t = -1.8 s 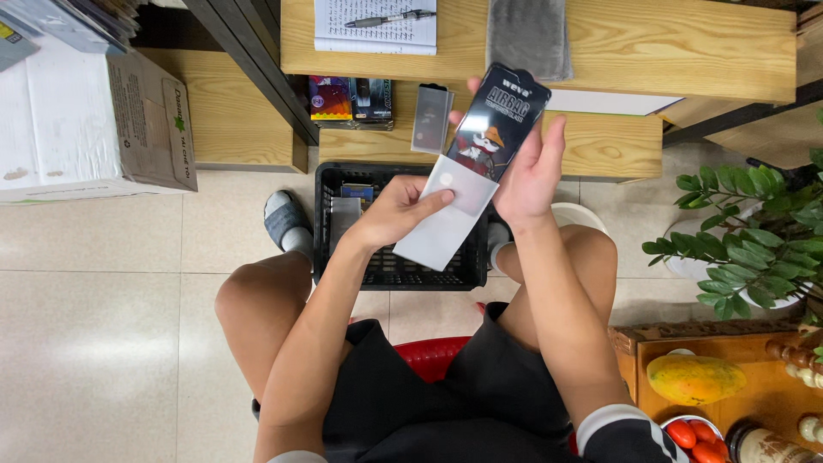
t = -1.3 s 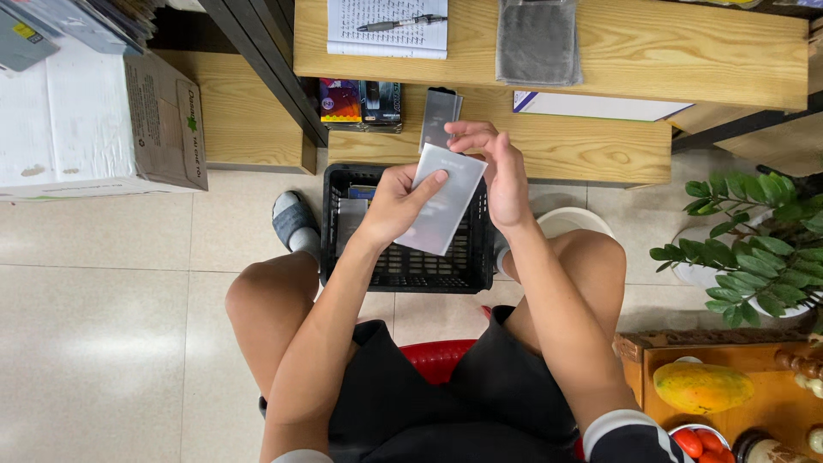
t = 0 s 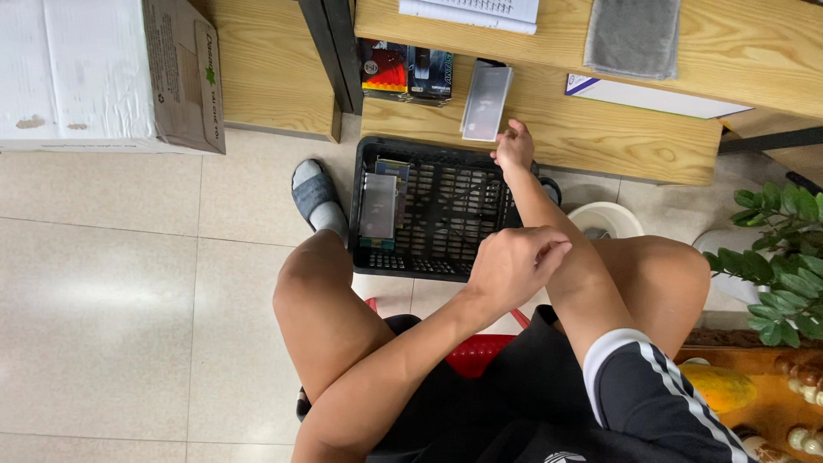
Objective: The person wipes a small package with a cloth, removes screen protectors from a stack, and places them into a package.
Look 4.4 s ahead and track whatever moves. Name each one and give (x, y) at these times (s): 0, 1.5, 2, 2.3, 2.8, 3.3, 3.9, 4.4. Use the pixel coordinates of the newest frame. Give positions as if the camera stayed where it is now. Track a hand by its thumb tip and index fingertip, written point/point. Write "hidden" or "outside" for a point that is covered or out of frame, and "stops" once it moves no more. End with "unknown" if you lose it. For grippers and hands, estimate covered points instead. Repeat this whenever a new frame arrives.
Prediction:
black printed screen protector: (378, 206) (370, 201) (413, 182) (473, 163) (506, 175) (576, 173) (744, 155) (630, 162)
translucent white sleeve: (378, 206) (370, 201) (413, 182) (473, 163) (507, 179) (545, 182) (583, 224) (505, 146)
left hand: (561, 247)/(562, 242) (551, 241)/(552, 245) (543, 210)/(548, 198) (502, 165)/(419, 118) (518, 164)/(442, 110) (502, 193)/(502, 128) (556, 230)/(534, 139) (463, 140)/(422, 102)
right hand: (512, 130)/(511, 123) (378, 223)/(381, 224) (427, 200)/(428, 192) (476, 189)/(479, 188) (485, 221)/(485, 193) (565, 146)/(554, 146) (612, 157)/(616, 90) (616, 135)/(538, 125)

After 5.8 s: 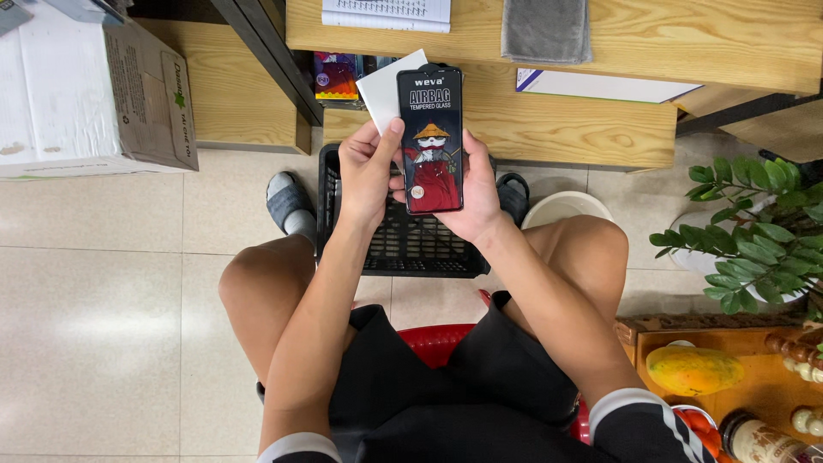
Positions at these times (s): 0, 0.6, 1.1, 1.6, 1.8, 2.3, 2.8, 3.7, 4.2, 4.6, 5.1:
black printed screen protector: (431, 139) (433, 140) (433, 141) (433, 139) (433, 140) (444, 101) (419, 122) (416, 120) (417, 121) (433, 118) (524, 86)
translucent white sleeve: (387, 103) (387, 101) (388, 101) (387, 100) (387, 100) (410, 111) (393, 131) (383, 117) (378, 109) (407, 137) (420, 150)
left hand: (400, 122)/(408, 131) (400, 122)/(407, 134) (402, 124)/(408, 136) (402, 123)/(405, 135) (401, 123)/(404, 138) (383, 122)/(404, 124) (395, 125)/(410, 125) (386, 122)/(396, 112) (387, 123)/(398, 115) (419, 129)/(416, 125) (424, 142)/(417, 161)
right hand: (464, 127)/(409, 142) (464, 129)/(414, 141) (460, 138)/(423, 133) (462, 137)/(425, 128) (464, 138)/(428, 128) (467, 128)/(449, 107) (438, 142)/(448, 105) (446, 140)/(449, 111) (448, 141)/(450, 116) (445, 139)/(463, 99) (517, 98)/(518, 74)

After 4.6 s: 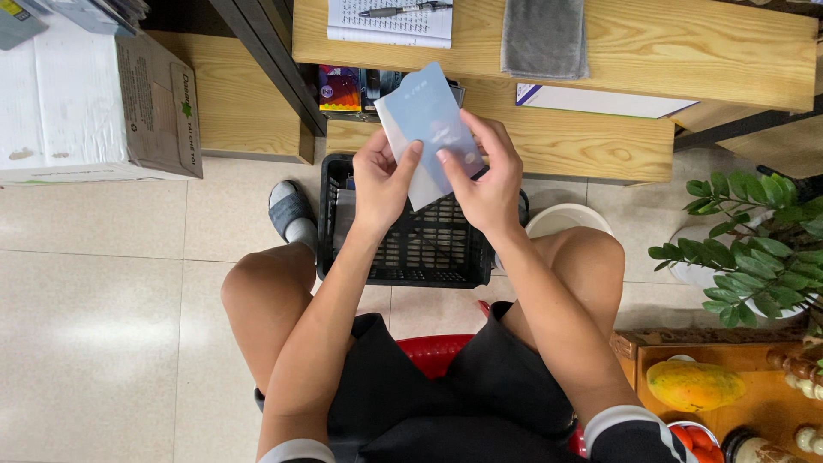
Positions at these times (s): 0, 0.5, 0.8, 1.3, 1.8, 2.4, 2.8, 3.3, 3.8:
black printed screen protector: (435, 130) (523, 100) (573, 89) (557, 96) (562, 94) (513, 113) (500, 116) (479, 142) (424, 178)
translucent white sleeve: (409, 148) (421, 160) (446, 174) (450, 177) (447, 176) (454, 212) (447, 192) (446, 200) (424, 178)
left hand: (420, 140)/(418, 136) (426, 153)/(419, 171) (449, 172)/(423, 193) (450, 182)/(442, 191) (444, 183)/(441, 188) (462, 203)/(452, 216) (457, 178)/(448, 198) (456, 183)/(461, 188) (434, 147)/(430, 168)
right hand: (446, 150)/(464, 111) (516, 111)/(517, 89) (561, 100)/(562, 81) (528, 104)/(535, 95) (542, 102)/(548, 95) (491, 122)/(498, 102) (480, 126)/(490, 102) (540, 102)/(520, 81) (455, 139)/(450, 110)

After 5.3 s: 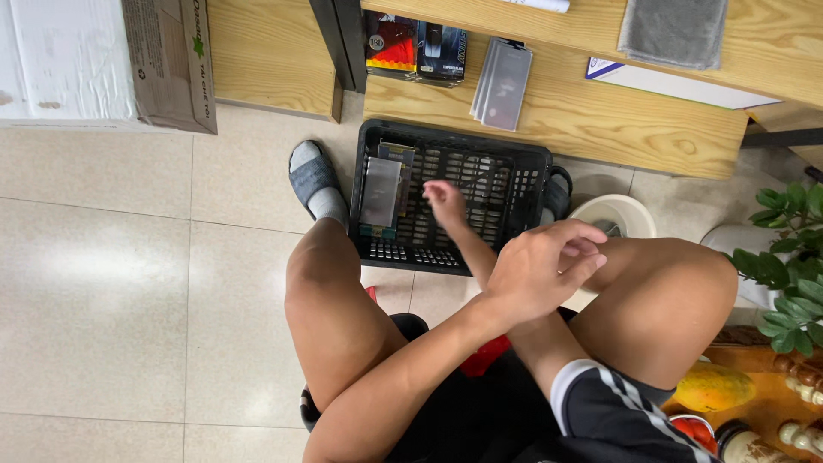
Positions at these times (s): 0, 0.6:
right hand: (426, 189)/(425, 183) (374, 208)/(389, 219)

